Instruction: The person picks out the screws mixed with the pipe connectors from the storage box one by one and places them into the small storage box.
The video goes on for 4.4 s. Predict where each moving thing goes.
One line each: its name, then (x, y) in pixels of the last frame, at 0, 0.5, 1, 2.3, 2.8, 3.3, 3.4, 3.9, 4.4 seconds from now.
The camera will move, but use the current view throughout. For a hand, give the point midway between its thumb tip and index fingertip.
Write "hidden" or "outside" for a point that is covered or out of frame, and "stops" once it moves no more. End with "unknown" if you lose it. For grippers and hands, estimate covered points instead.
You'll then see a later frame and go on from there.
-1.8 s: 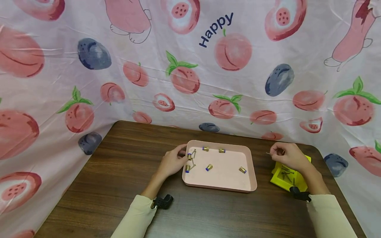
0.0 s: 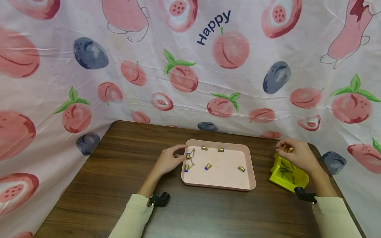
thin metal screw: (193, 154) (193, 154) (193, 154) (193, 154) (193, 154) (193, 154) (193, 154) (196, 159) (199, 161)
right hand: (270, 150) (250, 146) (231, 141) (197, 145) (191, 150) (187, 151) (188, 152) (192, 154) (195, 155)

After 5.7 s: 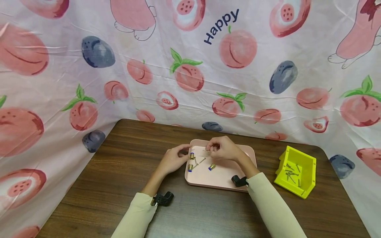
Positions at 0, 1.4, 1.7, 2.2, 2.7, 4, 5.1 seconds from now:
thin metal screw: (208, 151) (244, 149) (251, 149) (264, 153) (273, 152) (295, 159) hidden
right hand: (203, 151) (238, 151) (246, 152) (259, 154) (268, 153) (288, 160) (282, 154)

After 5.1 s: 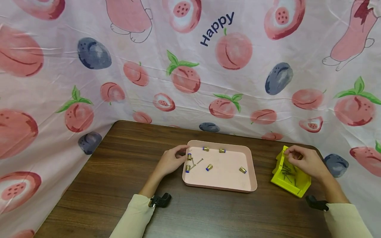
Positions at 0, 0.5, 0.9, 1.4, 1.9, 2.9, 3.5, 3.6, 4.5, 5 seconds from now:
right hand: (279, 155) (267, 152) (257, 150) (245, 148) (235, 148) (216, 147) (206, 146) (205, 146) (194, 158) (196, 160)

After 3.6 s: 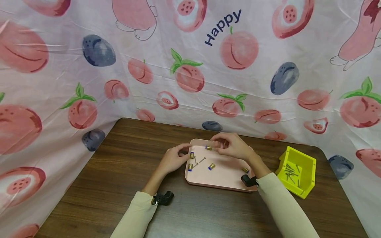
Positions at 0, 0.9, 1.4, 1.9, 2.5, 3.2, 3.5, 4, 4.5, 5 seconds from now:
thin metal screw: (202, 160) (202, 160) (202, 162) (202, 161) (203, 160) (204, 157) (208, 156) (215, 156) (225, 153) (237, 152)
right hand: (208, 145) (197, 157) (199, 159) (199, 159) (200, 159) (202, 156) (205, 156) (213, 155) (221, 154) (232, 153)

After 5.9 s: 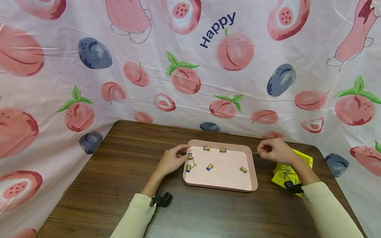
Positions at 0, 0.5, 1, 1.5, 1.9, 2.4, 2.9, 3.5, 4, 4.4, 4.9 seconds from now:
thin metal screw: (255, 153) (270, 154) (284, 156) (292, 159) (291, 159) hidden hidden hidden hidden hidden hidden
right hand: (253, 154) (267, 155) (280, 156) (286, 160) (285, 160) (281, 155) (268, 151) (247, 149) (231, 148) (219, 148) (206, 148)

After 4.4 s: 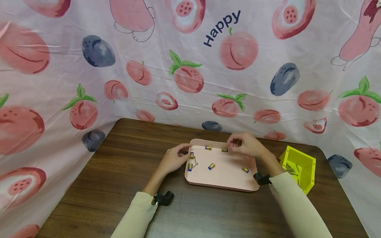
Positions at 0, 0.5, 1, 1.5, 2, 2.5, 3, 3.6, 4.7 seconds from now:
thin metal screw: (195, 160) (195, 160) (195, 160) (195, 160) (195, 160) (196, 159) (197, 160) (198, 160) (213, 156)
right hand: (222, 148) (208, 148) (198, 153) (192, 156) (191, 159) (191, 158) (194, 158) (197, 157) (211, 154)

